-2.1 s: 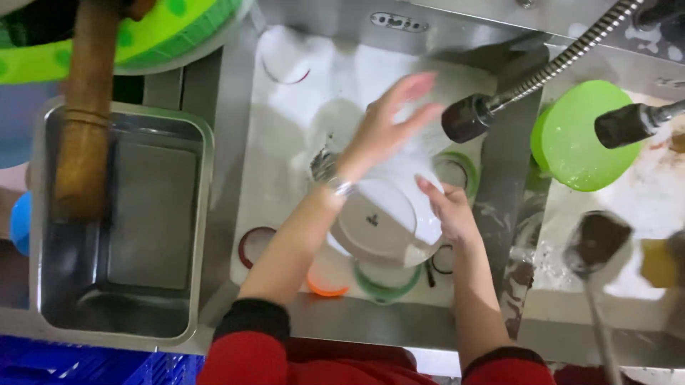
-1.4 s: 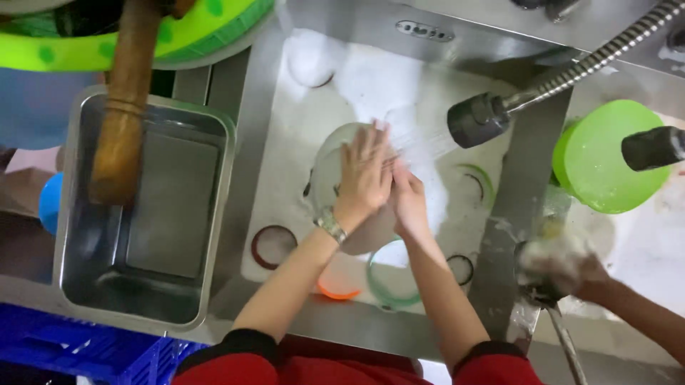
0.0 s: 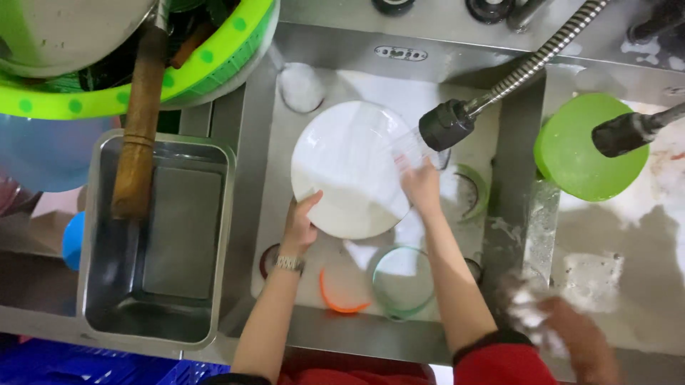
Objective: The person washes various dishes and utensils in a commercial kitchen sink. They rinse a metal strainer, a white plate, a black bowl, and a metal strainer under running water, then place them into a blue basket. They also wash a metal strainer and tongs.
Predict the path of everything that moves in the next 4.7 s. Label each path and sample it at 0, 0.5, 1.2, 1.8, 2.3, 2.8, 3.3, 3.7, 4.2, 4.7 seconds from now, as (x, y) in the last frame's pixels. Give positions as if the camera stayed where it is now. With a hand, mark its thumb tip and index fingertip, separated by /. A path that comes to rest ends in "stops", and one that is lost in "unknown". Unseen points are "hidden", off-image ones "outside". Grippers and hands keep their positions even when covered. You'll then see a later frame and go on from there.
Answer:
white plate: (354, 169) (364, 203) (382, 210) (382, 219) (316, 335) outside outside outside outside hidden
left hand: (334, 187)/(335, 183) (339, 226)/(334, 188) (336, 172)/(350, 183) (332, 220)/(323, 200) (248, 308)/(252, 274) outside outside outside outside (341, 226)/(335, 218)
right hand: (396, 148)/(411, 147) (408, 195)/(407, 185) (396, 247)/(391, 237) (441, 190)/(431, 201) (426, 264)/(414, 234) outside outside outside (199, 382)/(194, 365) (347, 196)/(351, 192)

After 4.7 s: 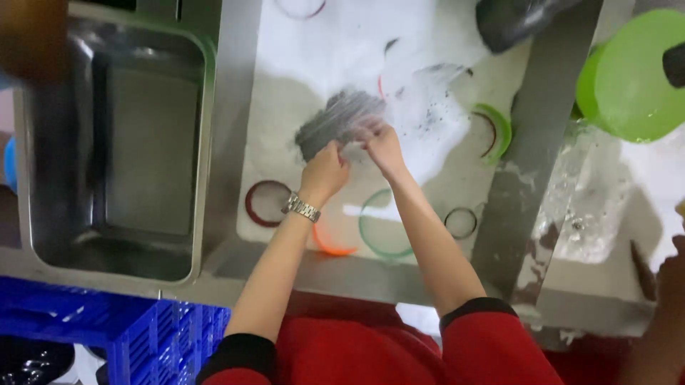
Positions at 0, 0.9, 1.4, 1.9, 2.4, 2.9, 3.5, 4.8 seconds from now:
small black bowl with red interior: (300, 4) (300, 4) (300, 4) (298, 16) (355, 140) (340, 93) (354, 129) (367, 112)
black spray faucet head on flexible hose: (512, 19) (512, 19) (512, 19) (512, 19) (512, 19) (512, 19) (512, 19) (532, 6)
left hand: (346, 163)/(339, 154) (308, 162)/(295, 147) (310, 70)/(290, 44) (308, 42)/(310, 38) (349, 112)/(354, 115) (336, 91)/(332, 70) (343, 96)/(364, 114) (363, 95)/(363, 87)
right hand: (355, 129)/(359, 125) (371, 93)/(390, 49) (374, 127)/(376, 112) (330, 142)/(338, 123) (371, 139)/(378, 131) (344, 104)/(344, 102) (366, 161)/(365, 152) (552, 19)/outside

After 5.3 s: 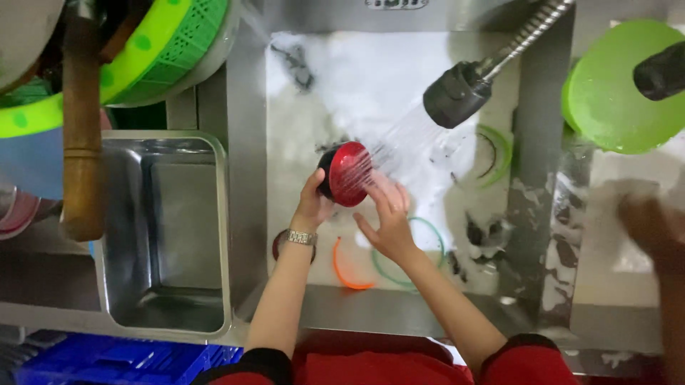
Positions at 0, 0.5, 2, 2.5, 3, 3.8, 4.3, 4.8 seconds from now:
small black bowl with red interior: (346, 173) (370, 186) (356, 192) (285, 307) outside outside hidden hidden
small black bowl with red interior: (293, 247) (293, 247) (293, 247) (293, 247) (293, 247) (293, 247) (295, 251) (364, 203)
left hand: (324, 166)/(342, 153) (347, 148)/(372, 170) (361, 173)/(343, 160) (270, 279)/(277, 243) outside outside (316, 239)/(315, 236) (322, 192)/(320, 186)
right hand: (353, 215)/(364, 186) (394, 218)/(405, 194) (366, 174)/(362, 178) (348, 257)/(338, 263) outside (206, 377)/(198, 361) (319, 247)/(312, 239) (369, 190)/(369, 190)

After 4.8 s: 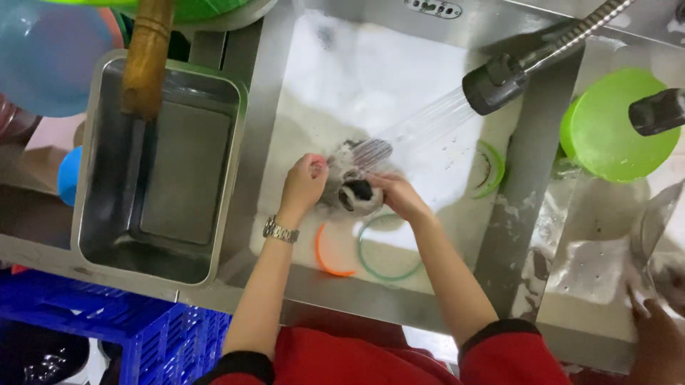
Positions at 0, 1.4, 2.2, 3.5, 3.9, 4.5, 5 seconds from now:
small black bowl with red interior: (359, 192) (358, 171) (376, 161) (356, 181) (303, 238) (90, 353) (98, 347)
left hand: (326, 168)/(324, 163) (373, 195)/(360, 146) (373, 169)/(375, 152) (350, 152)/(350, 159) (266, 254)/(265, 224) (76, 377)/(80, 359) (90, 350)/(84, 350)
right hand: (367, 179)/(365, 180) (361, 208)/(360, 193) (370, 204)/(389, 180) (375, 171)/(375, 173) (344, 223)/(323, 214) (88, 358)/(112, 311) outside/(78, 366)

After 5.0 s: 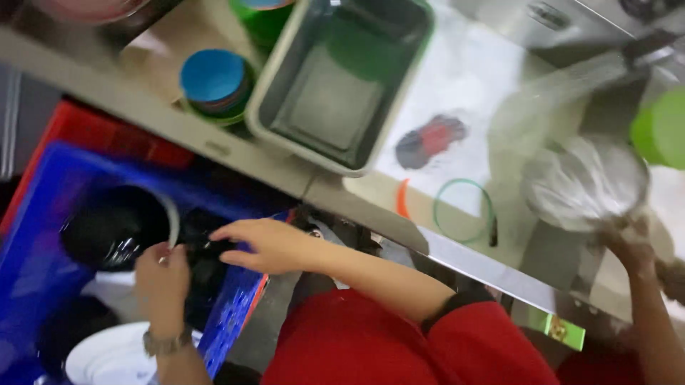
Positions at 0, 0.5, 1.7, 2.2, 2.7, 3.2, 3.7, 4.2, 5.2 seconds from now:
metal mesh strainer with wire handle: (585, 184) (585, 184) (585, 184) (585, 184) (585, 184) (585, 184) (555, 78) (629, 10) (619, 44)
left hand: (183, 244)/(171, 245) (441, 165)/(432, 155) (393, 145)/(371, 149) (389, 157)/(372, 161) (400, 159)/(392, 167) (394, 160)/(380, 169) (443, 117)/(414, 116) (460, 103)/(440, 93) (479, 98)/(468, 95)
right hand: (227, 254)/(219, 234) (444, 176)/(454, 161) (502, 98)/(519, 99) (517, 136)/(521, 135) (491, 100)/(485, 103) (484, 121)/(474, 124) (481, 170)/(478, 174) (488, 142)/(485, 151) (516, 182)/(510, 193)

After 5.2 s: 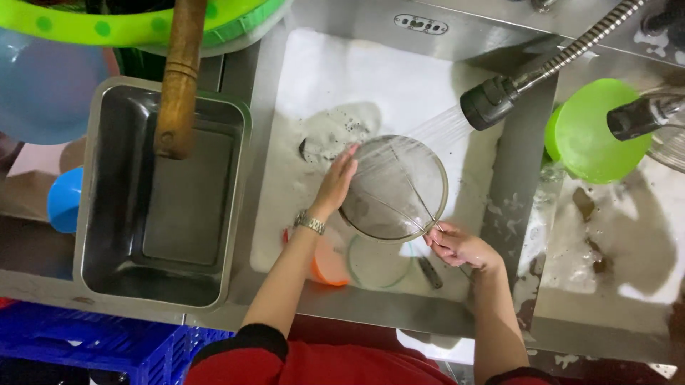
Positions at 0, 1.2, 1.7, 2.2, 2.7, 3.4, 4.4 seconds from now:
metal mesh strainer with wire handle: (393, 188) (362, 137) (351, 184) (361, 108) (391, 60) (412, 15) (402, 91)
black spray faucet head on flexible hose: (488, 103) (488, 103) (488, 103) (488, 103) (488, 103) (488, 103) (470, 70)
left hand: (359, 158)/(359, 145) (335, 159)/(330, 156) (339, 209)/(329, 219) (396, 191)/(381, 180) (392, 138)/(397, 136) (395, 154)/(400, 160) (342, 205)/(344, 219)
right hand: (430, 230)/(427, 243) (401, 221)/(403, 211) (393, 258)/(387, 252) (372, 207)/(369, 201) (371, 197)/(364, 207) (371, 182)/(371, 180) (456, 78)/(476, 55)

